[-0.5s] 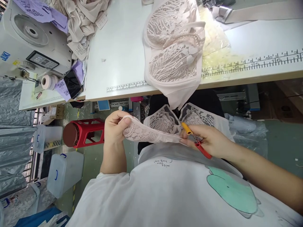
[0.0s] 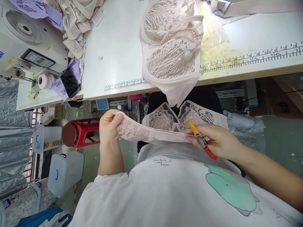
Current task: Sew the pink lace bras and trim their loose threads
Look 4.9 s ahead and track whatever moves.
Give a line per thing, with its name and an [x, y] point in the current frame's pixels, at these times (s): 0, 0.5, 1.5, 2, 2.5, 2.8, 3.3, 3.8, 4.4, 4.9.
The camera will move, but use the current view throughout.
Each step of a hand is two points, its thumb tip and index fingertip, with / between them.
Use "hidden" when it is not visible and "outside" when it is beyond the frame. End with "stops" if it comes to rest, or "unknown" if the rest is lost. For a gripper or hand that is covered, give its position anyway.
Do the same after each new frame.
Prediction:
red and yellow scissors: [201, 140] hidden hidden [202, 129] [203, 126] [205, 126] [211, 123] [225, 126] [212, 130] [215, 123]
pink lace bra: [151, 134] [152, 134] [171, 128] [171, 126] [172, 128] [172, 128] [174, 126] [176, 129] [163, 133] [177, 130]
left hand: [123, 114]/[120, 116] [130, 111]/[126, 115] [180, 124]/[179, 127] [180, 122]/[177, 126] [186, 125]/[186, 123] [188, 123]/[184, 126] [173, 118]/[170, 119] [159, 121]/[156, 119] [156, 123]/[154, 125] [202, 124]/[196, 127]

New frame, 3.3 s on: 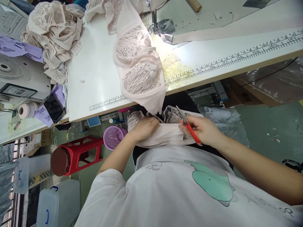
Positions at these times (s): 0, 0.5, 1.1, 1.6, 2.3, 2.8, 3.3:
red and yellow scissors: [188, 125] [200, 127] [191, 132] [191, 125] [190, 135] [190, 135] hidden
pink lace bra: [161, 134] [163, 136] [152, 143] [163, 138] [159, 137] [159, 136] [161, 136]
left hand: [159, 126]/[157, 127] [146, 131]/[143, 130] [145, 134]/[144, 135] [181, 129]/[177, 131] [166, 122]/[162, 126] stops
right hand: [178, 127]/[190, 129] [185, 129]/[189, 130] [181, 133]/[189, 134] [178, 131]/[187, 132] [179, 142]/[192, 138] [180, 139]/[198, 138] unknown

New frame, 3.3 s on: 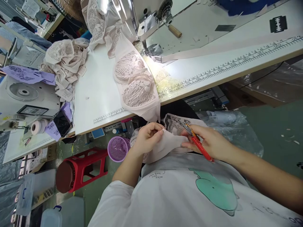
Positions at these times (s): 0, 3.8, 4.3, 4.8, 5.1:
red and yellow scissors: hidden hidden hidden [218, 130] [184, 148]
pink lace bra: [136, 82] [158, 164] [167, 146] [172, 136] [165, 155]
pink lace bra: [113, 38] [113, 38] [110, 78] [109, 105] [123, 107]
left hand: [164, 130]/[160, 134] [139, 196]/[137, 203] unknown

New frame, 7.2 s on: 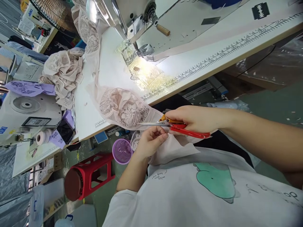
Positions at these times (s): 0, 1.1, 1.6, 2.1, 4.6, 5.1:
red and yellow scissors: [173, 126] hidden hidden [195, 144] [201, 127] [196, 112]
pink lace bra: [168, 148] [164, 144] [165, 145] [165, 144] [173, 139] [181, 141]
left hand: [171, 135]/[165, 136] [170, 132]/[167, 135] [175, 133]/[168, 138] [174, 133]/[167, 137] [171, 134]/[167, 116] [183, 128]/[178, 110]

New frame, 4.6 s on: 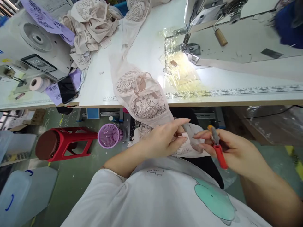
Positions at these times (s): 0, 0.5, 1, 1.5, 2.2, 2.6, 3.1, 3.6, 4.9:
red and yellow scissors: [217, 144] [229, 129] [245, 140] [235, 129] [225, 132] [221, 151] [216, 151] [212, 148] [211, 149]
pink lace bra: [182, 144] [191, 148] [188, 150] [189, 147] [182, 148] [178, 146] [176, 145] [174, 145] [176, 142]
left hand: [185, 138]/[189, 120] [198, 138]/[201, 119] [206, 143]/[196, 146] [198, 136]/[187, 146] [198, 135]/[187, 141] [193, 132]/[187, 137] [198, 135]/[183, 136] [195, 135]/[183, 136] [189, 138]/[181, 138]
right hand: [199, 144]/[204, 142] [200, 137]/[204, 134] [204, 138]/[215, 138] [202, 134]/[213, 134] [222, 148]/[205, 137] [220, 162]/[220, 157] [215, 161]/[213, 159] [203, 150]/[215, 157] [203, 155]/[217, 151]

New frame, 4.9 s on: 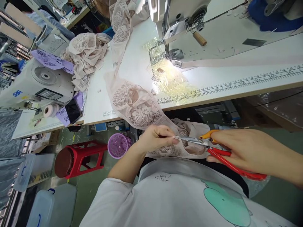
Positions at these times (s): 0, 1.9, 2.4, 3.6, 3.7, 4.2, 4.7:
red and yellow scissors: [214, 149] [213, 150] hidden [204, 132] [202, 132] [205, 134] [205, 135]
pink lace bra: [173, 148] [174, 149] [173, 147] [175, 149] [175, 149] [180, 147] [179, 148]

